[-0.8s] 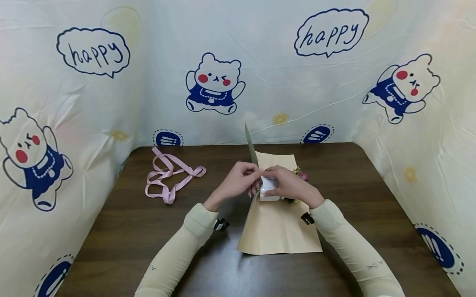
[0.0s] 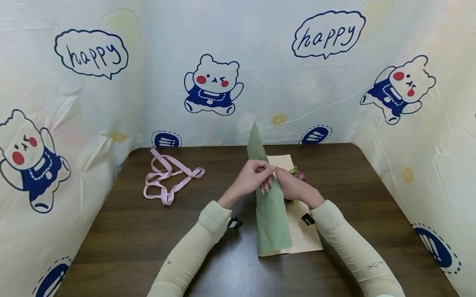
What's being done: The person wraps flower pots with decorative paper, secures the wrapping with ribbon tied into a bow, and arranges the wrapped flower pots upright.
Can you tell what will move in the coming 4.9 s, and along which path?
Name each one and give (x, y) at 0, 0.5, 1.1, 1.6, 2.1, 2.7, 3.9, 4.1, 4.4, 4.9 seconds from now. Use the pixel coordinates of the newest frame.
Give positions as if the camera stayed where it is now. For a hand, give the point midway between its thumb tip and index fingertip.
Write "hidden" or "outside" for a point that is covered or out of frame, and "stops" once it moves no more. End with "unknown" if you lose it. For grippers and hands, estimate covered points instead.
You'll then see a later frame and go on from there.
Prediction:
green and cream wrapping paper: (271, 204) (269, 204) (253, 203) (257, 204) (256, 204) (256, 203) (262, 201) stops
small white pot with flowers: (296, 176) (295, 175) (282, 177) (281, 176) (277, 186) (277, 186) (283, 183) (283, 183) (282, 181) (283, 187)
left hand: (267, 174) (265, 174) (254, 173) (254, 172) (256, 174) (261, 179) (253, 185) stops
right hand: (258, 186) (256, 185) (245, 187) (245, 186) (261, 176) (267, 201) (274, 208) (275, 211) stops

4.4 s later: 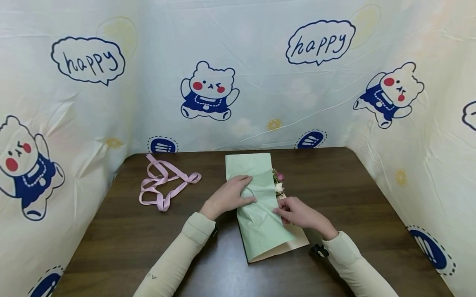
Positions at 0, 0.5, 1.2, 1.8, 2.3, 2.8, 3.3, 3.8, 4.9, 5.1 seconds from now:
green and cream wrapping paper: (259, 205) (259, 205) (258, 205) (257, 204) (258, 203) (257, 201) (258, 201) (258, 201) (254, 194) (253, 191)
small white pot with flowers: (278, 184) (279, 190) (279, 191) (279, 186) (277, 196) (276, 196) (276, 196) (276, 196) (262, 168) (255, 166)
left hand: (248, 188) (249, 191) (248, 191) (248, 192) (248, 193) (248, 192) (247, 193) (246, 193) (236, 190) (233, 191)
right hand: (271, 216) (270, 217) (270, 224) (269, 206) (267, 188) (268, 185) (266, 185) (265, 183) (251, 206) (252, 205)

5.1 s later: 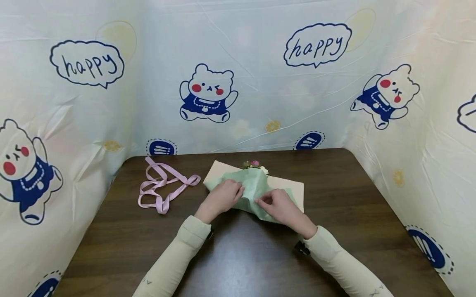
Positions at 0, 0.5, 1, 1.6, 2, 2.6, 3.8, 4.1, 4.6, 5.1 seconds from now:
green and cream wrapping paper: (252, 192) (251, 190) (247, 191) (248, 195) (246, 198) (242, 196) stops
small white pot with flowers: (254, 167) (250, 167) (248, 168) stops
left hand: (233, 193) (229, 195) (229, 196) (232, 198) (231, 198) (213, 184) (210, 194) (204, 195) (203, 202) (199, 202)
right hand: (252, 206) (251, 206) (252, 195) (249, 192) (244, 192) (242, 191) stops

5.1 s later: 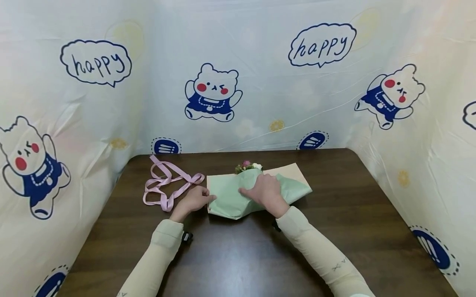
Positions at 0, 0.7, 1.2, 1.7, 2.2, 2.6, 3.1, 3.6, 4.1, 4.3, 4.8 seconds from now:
left hand: (204, 200) (202, 198) (201, 190) (208, 202) (207, 208) (206, 216) (207, 208) (206, 204) (208, 199) (209, 201) (215, 195)

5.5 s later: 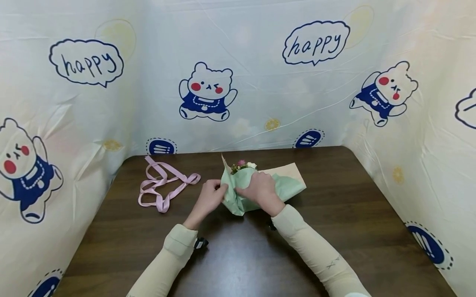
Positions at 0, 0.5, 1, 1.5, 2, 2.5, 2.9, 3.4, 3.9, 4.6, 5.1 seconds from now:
green and cream wrapping paper: (246, 197) (249, 195) (252, 195) (253, 194) (254, 195) (253, 195) (254, 195) (258, 196) (259, 196) (263, 189) (263, 190)
left hand: (219, 190) (221, 190) (229, 188) (230, 189) (231, 190) (230, 190) (234, 191) (237, 190) (242, 188) stops
right hand: (238, 188) (243, 187) (242, 187) (246, 189) (247, 190) (247, 188) (248, 188) (252, 192) (251, 194) (270, 182) (277, 185)

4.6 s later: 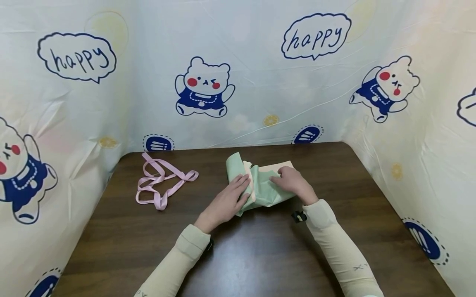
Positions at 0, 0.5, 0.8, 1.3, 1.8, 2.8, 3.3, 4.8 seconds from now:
green and cream wrapping paper: (262, 187) (261, 188) (262, 188) (267, 187) (268, 187) (270, 187) (273, 187) (275, 187)
left hand: (243, 188) (242, 188) (243, 188) (246, 188) (248, 188) (254, 188) (259, 190) unknown
right hand: (268, 180) (275, 183) (281, 185) (288, 191) (292, 189) stops

